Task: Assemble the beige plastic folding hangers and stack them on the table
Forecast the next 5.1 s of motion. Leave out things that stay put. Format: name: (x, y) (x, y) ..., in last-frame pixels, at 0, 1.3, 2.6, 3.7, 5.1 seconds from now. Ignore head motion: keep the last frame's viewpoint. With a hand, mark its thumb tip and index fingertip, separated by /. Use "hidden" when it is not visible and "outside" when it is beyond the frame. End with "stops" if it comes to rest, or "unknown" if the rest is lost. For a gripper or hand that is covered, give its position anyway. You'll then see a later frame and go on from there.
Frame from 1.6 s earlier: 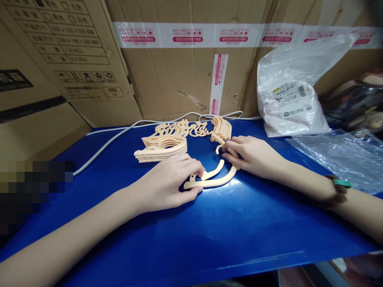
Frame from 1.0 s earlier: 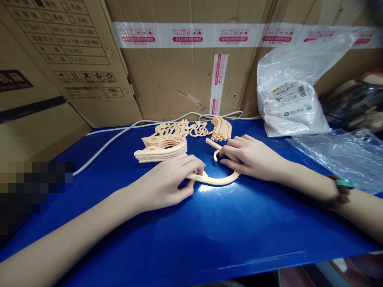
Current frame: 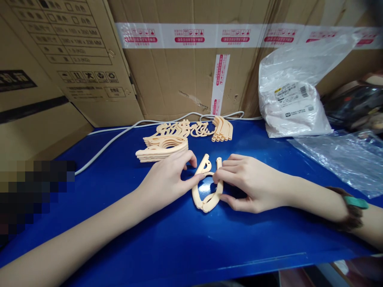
beige plastic folding hanger: (207, 186) (197, 180) (190, 178) (191, 179) (196, 178)
small beige hanger clip piece: hidden hidden (186, 122) (198, 110) (236, 152)
left hand: (204, 173)/(195, 170) (188, 167)/(192, 172) (200, 174)/(198, 175) (200, 172)/(199, 175) (213, 195)/(211, 184)
right hand: (221, 198)/(222, 191) (219, 195)/(223, 189) (191, 124)/(191, 124) (206, 102)/(207, 104) (235, 136)/(231, 142)

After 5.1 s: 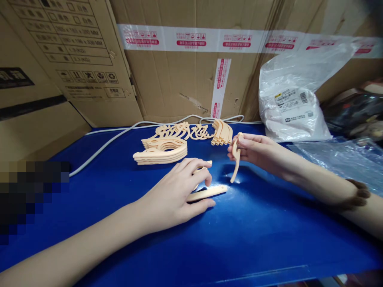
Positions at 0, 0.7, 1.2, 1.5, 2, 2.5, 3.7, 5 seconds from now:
beige plastic folding hanger: (194, 183) (196, 182) (195, 178) stops
small beige hanger clip piece: (236, 158) (228, 162) (230, 166) (228, 164) (230, 163) (227, 160) (227, 170) (227, 173)
left hand: (212, 201)/(210, 190) (211, 194)/(207, 195) (211, 186)/(204, 192) stops
right hand: (236, 141)/(231, 147) (225, 170)/(212, 164) (226, 172)/(220, 173) (228, 166)/(215, 162) (229, 170)/(217, 157) (228, 164)/(226, 172) (221, 176)/(225, 185) (225, 179)/(218, 176)

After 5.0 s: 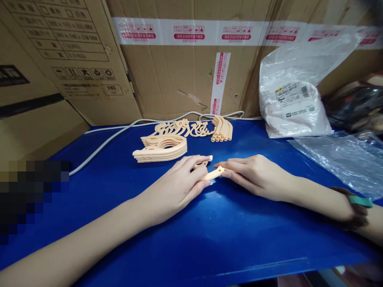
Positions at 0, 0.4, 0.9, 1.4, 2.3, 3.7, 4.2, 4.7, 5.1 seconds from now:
small beige hanger clip piece: (227, 169) (228, 170) (231, 173) (235, 175) (231, 166) (231, 172) (233, 174) stops
left hand: (209, 181)/(211, 180) (208, 182)/(210, 180) (209, 184)/(211, 183) (209, 185)/(212, 187) (209, 180)/(213, 178) (208, 183)/(216, 175) (208, 183)/(215, 178) (210, 186)/(211, 187) (209, 187)/(212, 189)
right hand: (225, 175)/(218, 173) (226, 176)/(220, 173) (225, 179)/(222, 176) (225, 179)/(232, 181) (219, 174)/(237, 181) (221, 177)/(236, 185) (223, 178)/(235, 180) stops

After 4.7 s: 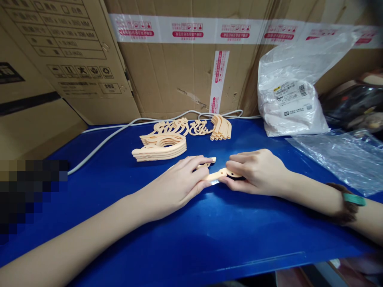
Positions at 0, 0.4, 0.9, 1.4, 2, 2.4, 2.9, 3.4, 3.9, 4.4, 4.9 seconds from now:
beige plastic folding hanger: (196, 173) (196, 173) (197, 174) (197, 175) (198, 176) (199, 180) (199, 180) (200, 179) (199, 185) (201, 185) (201, 181)
small beige hanger clip piece: (233, 173) (234, 173) (234, 174) (234, 176) (235, 178) (245, 190) (242, 184) (240, 182) (221, 191) (226, 204) (227, 196)
left hand: (209, 183)/(210, 185) (209, 184)/(211, 186) (210, 185)/(210, 188) (210, 186)/(208, 189) (210, 186)/(208, 191) (206, 181)/(209, 173) (204, 177)/(210, 160) (205, 176)/(208, 160) (206, 176)/(207, 158) (200, 172)/(206, 158) (200, 173)/(208, 159)
right hand: (221, 178)/(236, 177) (221, 179)/(235, 175) (222, 180)/(237, 177) (222, 183)/(239, 181) (224, 182)/(238, 180) (232, 205)/(247, 195) (222, 194)/(228, 189) (235, 168)/(240, 174) (224, 227)/(219, 200) (230, 216)/(215, 211) (230, 209)/(216, 207)

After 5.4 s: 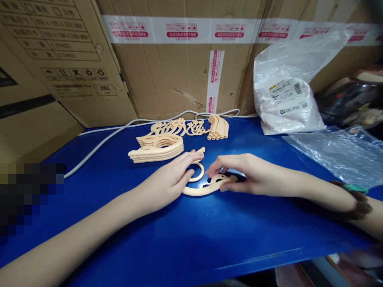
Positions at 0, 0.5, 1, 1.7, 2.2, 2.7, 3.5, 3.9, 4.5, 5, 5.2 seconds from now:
beige plastic folding hanger: (199, 176) (200, 175) (201, 175) (212, 176) (210, 181) (208, 173) (158, 138) stops
small beige hanger clip piece: (217, 180) (215, 173) (214, 172) (217, 165) (211, 170) (203, 162) (153, 131) (152, 135) stops
left hand: (195, 172)/(205, 158) (197, 173)/(210, 160) (199, 173)/(211, 161) (195, 178)/(210, 160) (212, 211)/(205, 157) (205, 193)/(208, 154) (151, 150)/(154, 117) (154, 150)/(156, 122) stops
right hand: (225, 189)/(210, 178) (220, 180)/(211, 171) (221, 177)/(212, 171) (222, 169)/(216, 162) (235, 196)/(204, 174) (223, 163)/(218, 159) (220, 184)/(209, 168) stops

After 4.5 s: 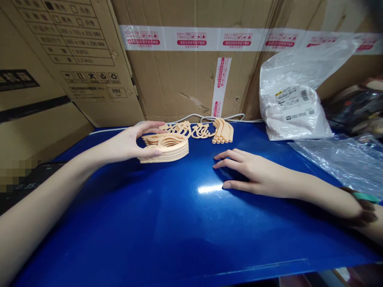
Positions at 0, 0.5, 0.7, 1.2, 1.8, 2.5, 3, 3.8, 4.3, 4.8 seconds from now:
left hand: (163, 152)/(165, 125) (163, 151)/(166, 126) (164, 152)/(166, 126) (164, 152)/(165, 126) (163, 151)/(166, 126) (164, 152)/(166, 126) (164, 151)/(166, 123) (206, 188)/(210, 165) unknown
right hand: (226, 188)/(213, 171) (225, 188)/(214, 171) (226, 188)/(213, 172) (225, 188)/(214, 171) (225, 188)/(214, 171) (225, 188)/(215, 171) (226, 188)/(214, 171) (224, 187)/(214, 162) (229, 140)/(225, 138) (208, 134)/(212, 133)

